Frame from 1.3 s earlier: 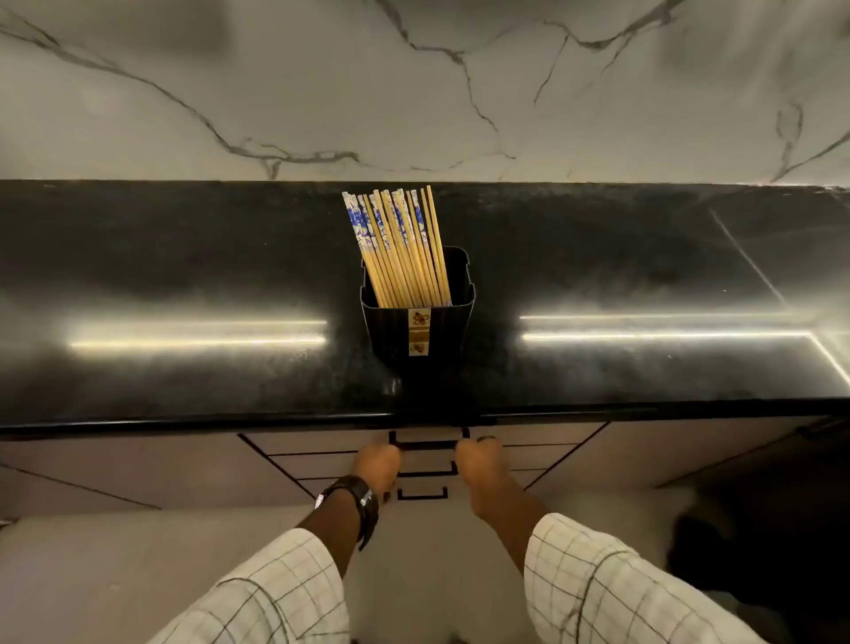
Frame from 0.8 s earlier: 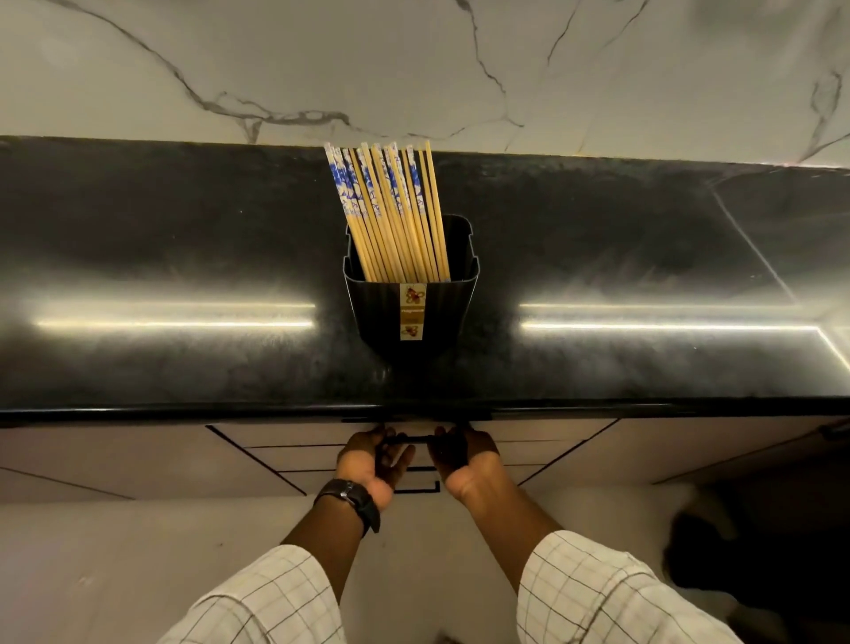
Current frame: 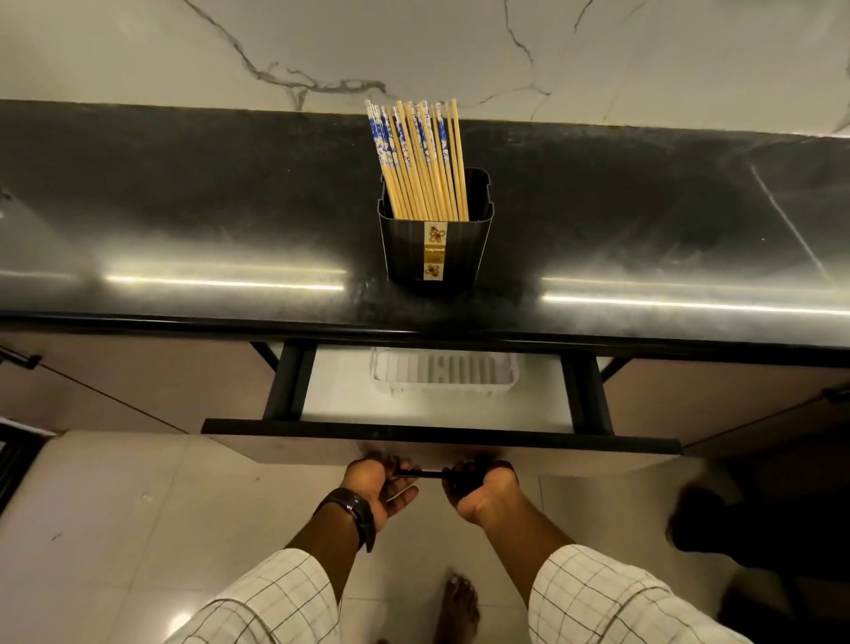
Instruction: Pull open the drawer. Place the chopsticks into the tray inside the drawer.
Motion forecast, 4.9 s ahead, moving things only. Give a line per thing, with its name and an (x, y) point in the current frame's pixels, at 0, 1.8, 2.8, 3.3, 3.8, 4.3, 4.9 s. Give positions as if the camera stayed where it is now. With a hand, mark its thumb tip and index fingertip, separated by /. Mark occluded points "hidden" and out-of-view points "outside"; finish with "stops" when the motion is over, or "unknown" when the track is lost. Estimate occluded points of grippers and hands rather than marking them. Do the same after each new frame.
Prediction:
kitchen drawer with black handle: (438, 418) (434, 439) stops
bunch of blue-patterned wooden chopsticks: hidden hidden (448, 156) (446, 149) (453, 4) (433, 99) (375, 95)
left hand: (391, 469)/(405, 464) (402, 348)/(408, 364) (388, 151)/(398, 158) (383, 167)/(396, 171) (476, 76)/(482, 84) (446, 141)/(463, 153) (388, 126)/(409, 116)
right hand: (484, 456)/(463, 454) (497, 327)/(484, 328) (437, 140)/(447, 122) (441, 134)/(445, 131) outside outside (439, 212)/(442, 207)

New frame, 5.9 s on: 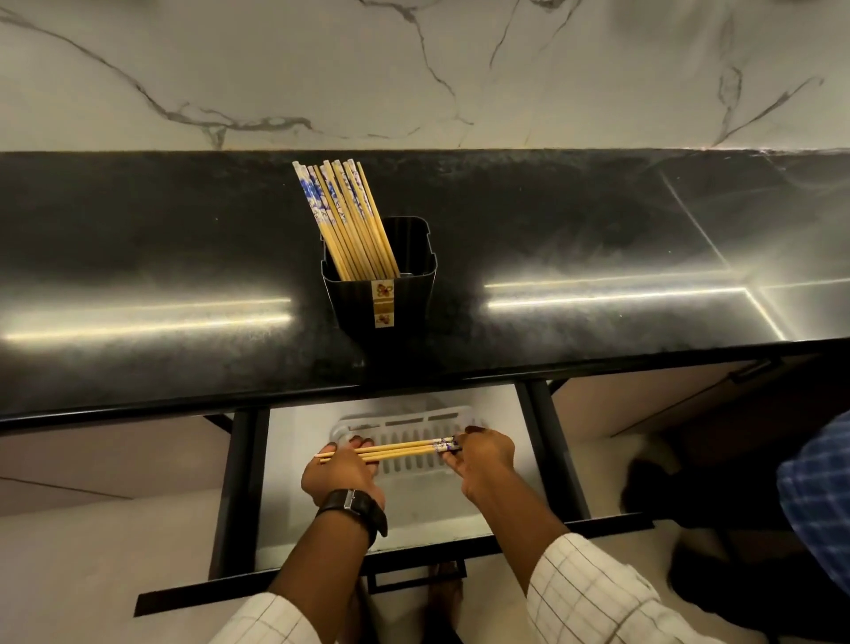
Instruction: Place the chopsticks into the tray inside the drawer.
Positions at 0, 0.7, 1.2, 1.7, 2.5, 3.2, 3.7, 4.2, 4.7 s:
bunch of blue-patterned wooden chopsticks: (392, 450) (395, 450) (402, 443) (408, 437) (398, 442) stops
bunch of blue-patterned wooden chopsticks: hidden hidden hidden hidden (372, 230) (390, 209) (397, 165) (393, 206) (380, 222)
right hand: (460, 434)/(456, 437) (460, 432)/(456, 438) (434, 431)/(441, 427) (453, 419)/(450, 425) (382, 203)/(389, 181) (370, 167)/(376, 164) (405, 96)/(411, 90) (415, 113)/(415, 94) (409, 140)/(402, 115)

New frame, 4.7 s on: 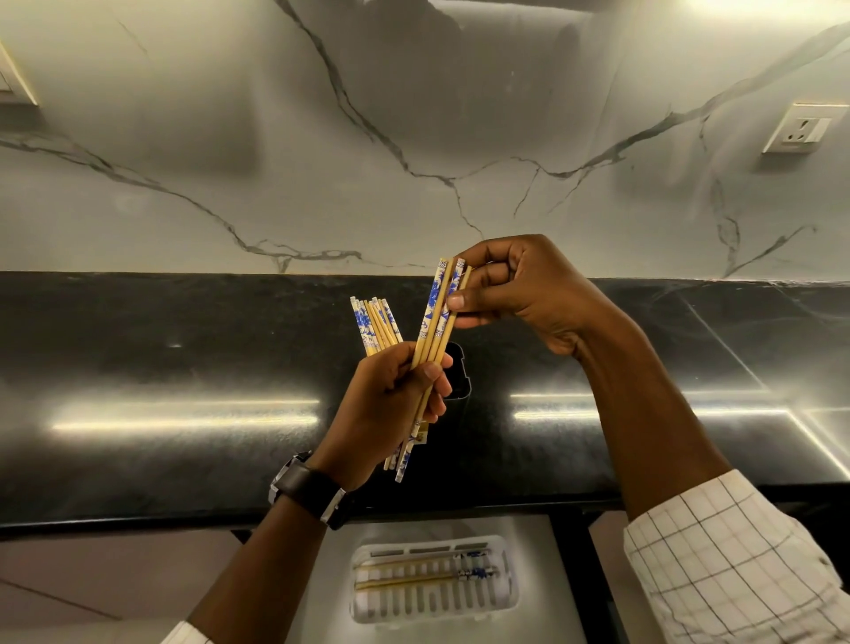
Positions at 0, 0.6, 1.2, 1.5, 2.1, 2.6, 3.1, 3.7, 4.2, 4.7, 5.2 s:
bunch of blue-patterned wooden chopsticks: (428, 361) (367, 367) (371, 379) (296, 357) (464, 444) (457, 479) (452, 514) (459, 568) (439, 586) (419, 582) (424, 583)
left hand: (429, 366)/(446, 365) (365, 345)/(385, 338) (350, 355)/(365, 346) (283, 343)/(296, 333) (464, 408)/(479, 415) (467, 442)/(488, 452) (465, 484)/(482, 505) (430, 577)/(435, 606) (353, 556)/(382, 565) (368, 571)/(376, 572) (380, 577)/(384, 576)
right hand: (457, 301)/(451, 280) (526, 337)/(523, 331) (429, 427)/(443, 418) (498, 418)/(520, 401) (465, 360)/(470, 351) (460, 375)/(465, 336) (474, 422)/(479, 382) (520, 520)/(526, 501) (496, 564)/(505, 547) (482, 574)/(477, 580) (486, 537)/(466, 553)

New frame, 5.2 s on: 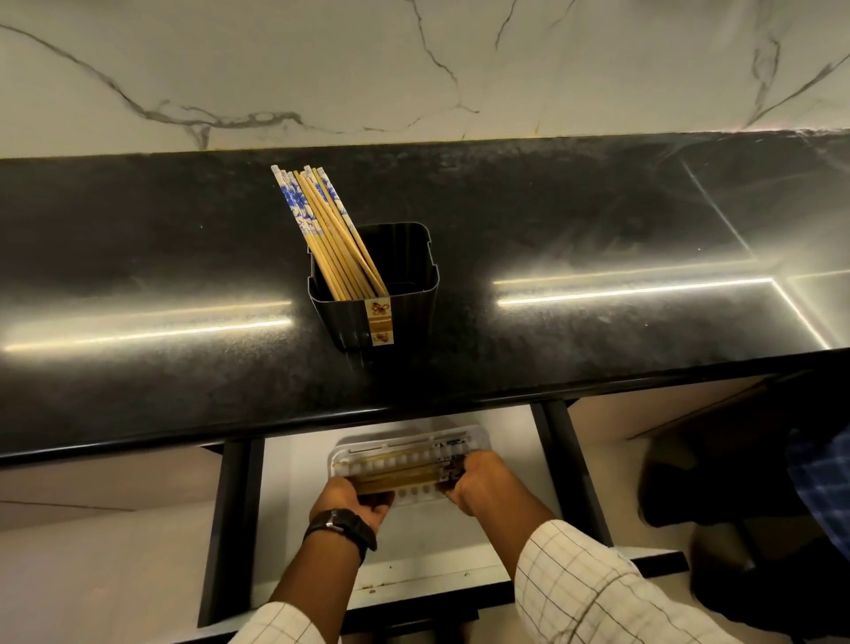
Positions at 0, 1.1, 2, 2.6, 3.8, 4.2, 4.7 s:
bunch of blue-patterned wooden chopsticks: (401, 477) (408, 488) (398, 510) stops
bunch of blue-patterned wooden chopsticks: hidden hidden hidden (351, 251) (362, 207) (358, 102) (436, 222)
left hand: (357, 474)/(363, 471) (369, 465)/(374, 456) (280, 305)/(323, 325) (234, 237)/(288, 242) (297, 253)/(316, 253) (359, 143)/(362, 108) (429, 247)/(438, 267)
right hand: (465, 428)/(445, 443) (444, 453)/(436, 453) (412, 267)/(412, 274) (322, 231)/(332, 214) (352, 179)/(353, 168) (387, 45)/outside (496, 140)/(483, 122)

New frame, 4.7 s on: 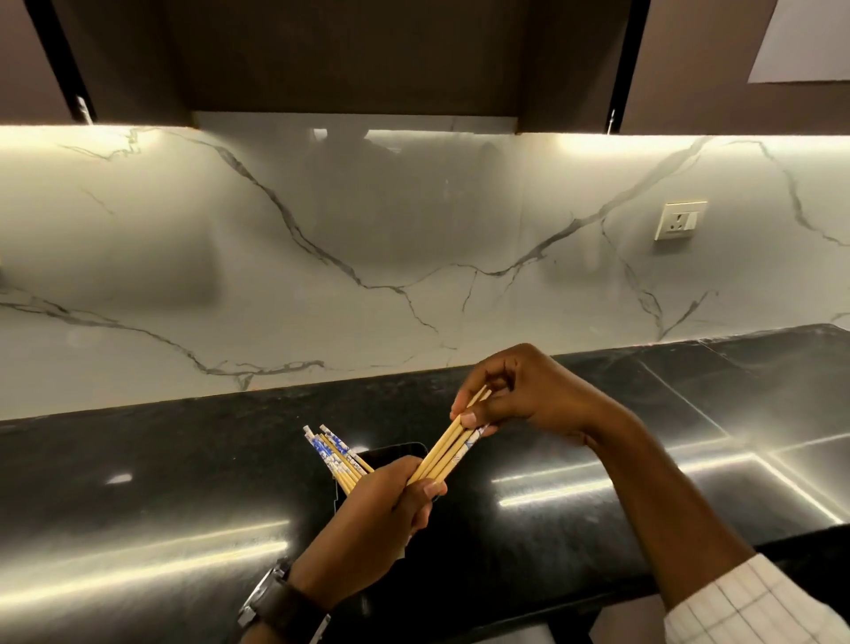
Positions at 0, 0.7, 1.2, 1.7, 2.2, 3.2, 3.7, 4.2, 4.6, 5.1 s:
bunch of blue-patterned wooden chopsticks: (436, 465) (431, 469) (402, 439) (407, 509) (436, 599) outside outside outside hidden hidden
left hand: (432, 480)/(440, 495) (395, 505)/(406, 522) (389, 434)/(401, 427) (408, 492)/(420, 476) (442, 583)/(464, 583) outside outside outside (297, 554)/(333, 573) (311, 465)/(340, 475)
right hand: (467, 416)/(458, 404) (489, 411)/(479, 405) (445, 498)/(447, 482) (453, 462)/(467, 431) (463, 502)/(456, 480) outside outside outside (442, 539)/(434, 550) (343, 456)/(342, 420)

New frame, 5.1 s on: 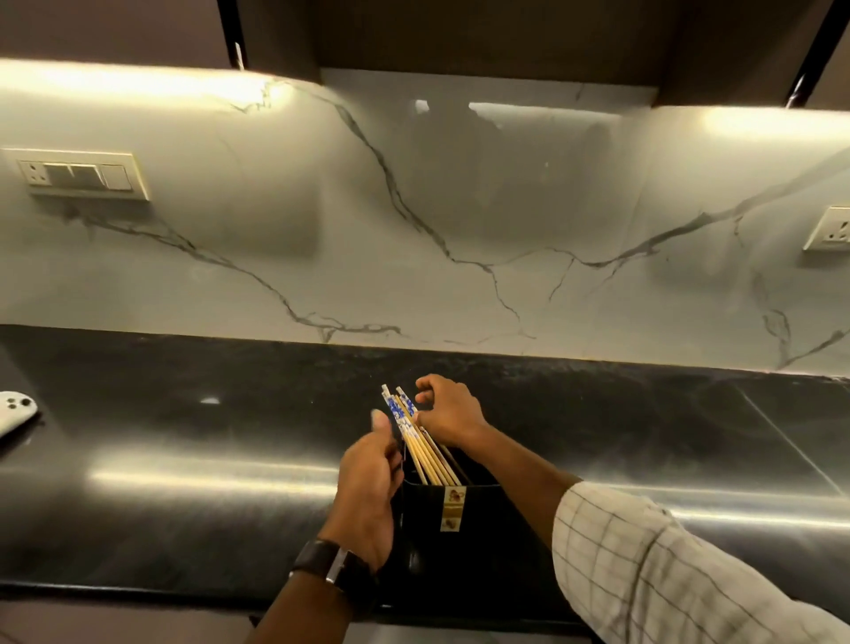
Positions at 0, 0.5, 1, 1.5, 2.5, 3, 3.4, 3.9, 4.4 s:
bunch of blue-patterned wooden chopsticks: hidden (434, 440) (492, 369) (511, 429) (440, 450) (484, 508) (490, 532) (495, 609) outside
left hand: (389, 421)/(413, 436) (412, 471)/(410, 472) (406, 443)/(397, 435) (492, 459)/(497, 470) (447, 454)/(451, 441) (481, 516)/(496, 515) (485, 537)/(501, 537) (438, 617)/(446, 612) outside
right hand: (415, 420)/(417, 386) (408, 420)/(408, 404) (507, 337)/(513, 318) (551, 393)/(537, 385) (470, 542)/(479, 534) (508, 442)/(511, 403) (517, 451)/(516, 409) (560, 583)/(563, 572) outside

